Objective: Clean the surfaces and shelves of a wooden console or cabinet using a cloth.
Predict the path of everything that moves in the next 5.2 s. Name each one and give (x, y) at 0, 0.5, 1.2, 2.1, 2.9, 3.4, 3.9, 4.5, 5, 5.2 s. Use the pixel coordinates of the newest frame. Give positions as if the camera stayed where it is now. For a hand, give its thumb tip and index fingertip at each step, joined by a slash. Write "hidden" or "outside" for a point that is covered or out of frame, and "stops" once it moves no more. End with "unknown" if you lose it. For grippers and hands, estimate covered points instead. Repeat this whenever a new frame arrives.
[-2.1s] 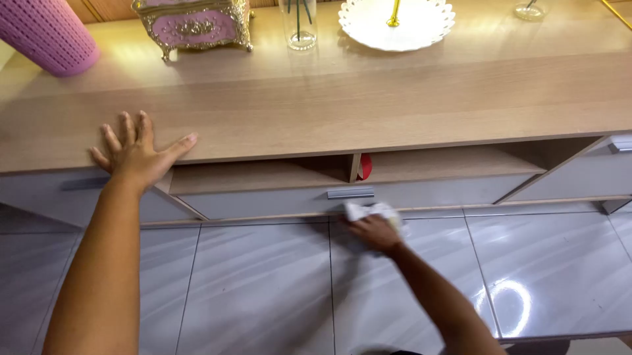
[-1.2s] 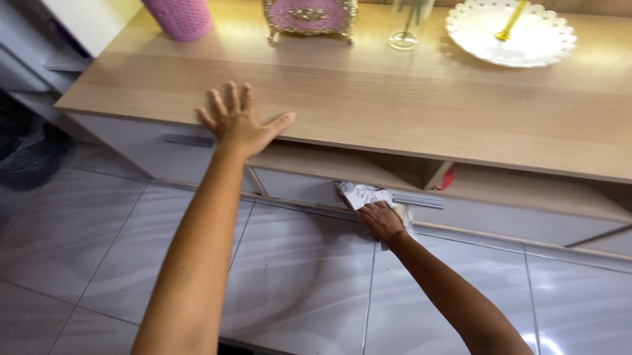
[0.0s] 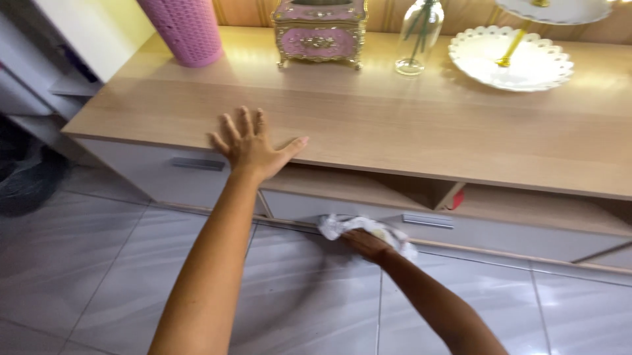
white patterned cleaning cloth: (367, 230) (370, 225) (484, 235) (488, 244) (615, 204) (454, 185) (467, 196) (470, 188) (313, 155) (328, 166)
left hand: (305, 143)/(258, 109) (296, 144)/(251, 109) (285, 141)/(245, 105) (278, 150)/(239, 114) (287, 155)/(244, 119) (285, 153)/(242, 118) (286, 153)/(241, 116) (289, 148)/(242, 114) (251, 129)/(249, 115) (239, 138)/(238, 119)
right hand: (358, 245)/(349, 237) (360, 241)/(353, 234) (470, 257)/(470, 253) (536, 238)/(574, 241) (597, 144)/(611, 128) (436, 143)/(440, 122) (426, 162)/(422, 156) (431, 165)/(439, 160) (249, 141)/(253, 122) (280, 144)/(285, 135)

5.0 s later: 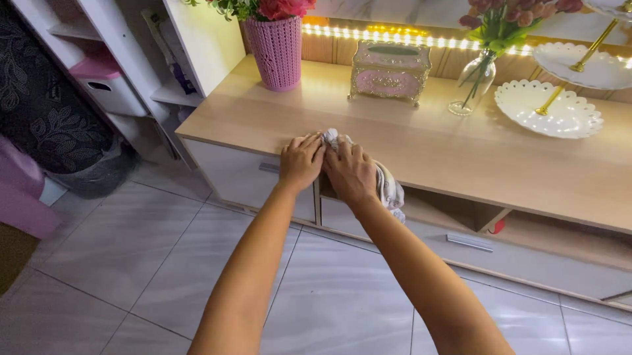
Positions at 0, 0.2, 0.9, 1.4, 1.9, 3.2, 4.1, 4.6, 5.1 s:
white patterned cleaning cloth: (377, 179) (391, 190) (356, 159) (351, 126) (319, 128) (328, 167) (307, 204) (271, 198) (289, 207)
left hand: (324, 151)/(322, 139) (316, 158)/(316, 142) (273, 131)/(252, 115) (278, 122)/(249, 106) (272, 123)/(249, 105) (263, 129)/(251, 115) (250, 145)/(213, 119) (240, 144)/(208, 120) (243, 144)/(211, 121)
right hand: (326, 162)/(332, 148) (353, 168)/(356, 160) (304, 144)/(300, 129) (309, 118)/(299, 104) (270, 127)/(257, 110) (269, 155)/(271, 138) (284, 196)/(269, 173) (231, 187)/(223, 170) (256, 200)/(238, 184)

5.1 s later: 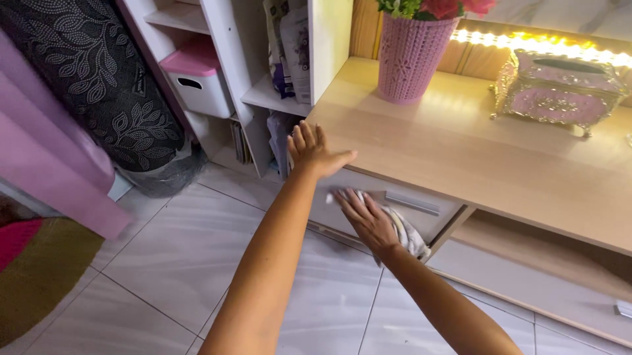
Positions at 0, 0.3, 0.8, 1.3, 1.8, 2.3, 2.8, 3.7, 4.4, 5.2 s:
white patterned cleaning cloth: (400, 232) (380, 235) (381, 230) (381, 234) (363, 226) (362, 215) (425, 268) (423, 289) (412, 280) (402, 276)
right hand: (356, 218)/(338, 198) (335, 224)/(318, 207) (337, 219)/(323, 199) (341, 224)/(324, 205) (317, 215)/(304, 193) (319, 200)/(304, 172) (406, 237)/(394, 215) (406, 260)/(388, 239) (343, 238)/(333, 220) (330, 241)/(319, 219)

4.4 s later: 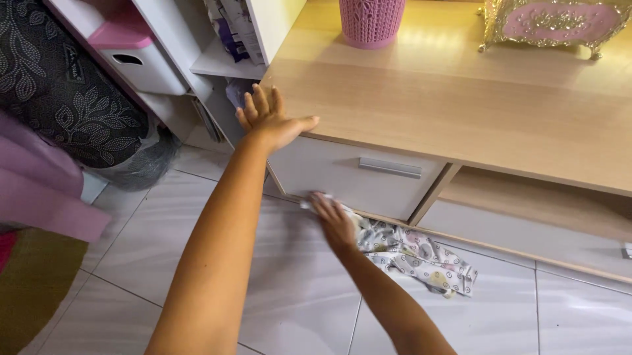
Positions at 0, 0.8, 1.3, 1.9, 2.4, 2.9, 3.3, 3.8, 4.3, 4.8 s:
white patterned cleaning cloth: (400, 251) (390, 248) (413, 261) (358, 242) (381, 246) (387, 248) (408, 253) (427, 261) (444, 261) (429, 267)
left hand: (317, 119)/(270, 86) (316, 118)/(268, 84) (318, 118)/(270, 84) (316, 121)/(269, 87) (314, 122)/(269, 88) (311, 123)/(266, 86) (309, 123)/(266, 87) stops
right hand: (324, 217)/(312, 199) (313, 221)/(298, 200) (405, 236)/(383, 223) (276, 193)/(257, 179) (398, 224)/(375, 210) (389, 224)/(373, 208) (445, 232)/(443, 216) (480, 200)/(493, 187) (497, 227)/(495, 201) (429, 273)/(419, 253)

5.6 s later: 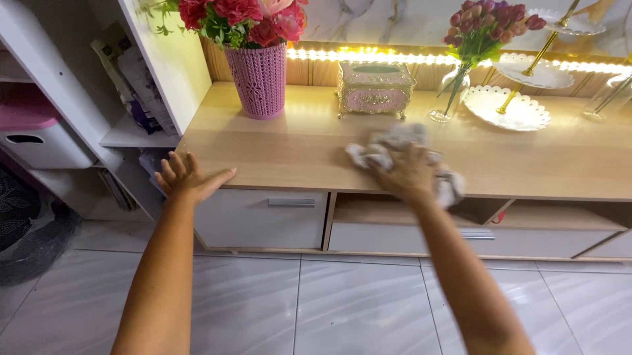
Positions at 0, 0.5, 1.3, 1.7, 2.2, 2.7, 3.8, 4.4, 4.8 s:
white patterned cleaning cloth: (405, 160) (368, 151) (433, 172) (392, 162) (465, 169) (462, 217) (454, 234) (369, 227) (352, 239)
left hand: (235, 173)/(186, 152) (232, 164)/(193, 146) (301, 164)/(286, 142) (299, 163)/(283, 142) (300, 164)/(284, 142) (303, 162)/(288, 142) (298, 160)/(283, 138) (335, 177)/(327, 144) (335, 175)/(328, 148)
right hand: (367, 167)/(386, 151) (343, 155)/(372, 130) (400, 165)/(425, 139) (360, 154)/(378, 133) (440, 144)/(459, 139) (441, 227)/(467, 209) (420, 214)/(439, 205) (356, 240)/(353, 233) (344, 248)/(358, 233)

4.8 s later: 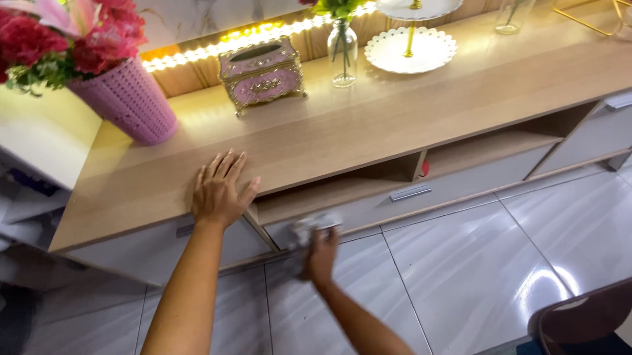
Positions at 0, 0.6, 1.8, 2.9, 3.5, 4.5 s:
white patterned cleaning cloth: (313, 233) (347, 234) (359, 233) (365, 214) (357, 180) (303, 139)
left hand: (257, 181)/(243, 153) (257, 180)/(244, 152) (258, 179)/(245, 149) (259, 178)/(245, 149) (263, 177)/(238, 144) (245, 175)/(217, 148)
right hand: (308, 244)/(317, 225) (364, 221)/(384, 218) (371, 218)/(391, 220) (352, 219)/(371, 205) (351, 172)/(352, 153) (248, 138)/(253, 107)

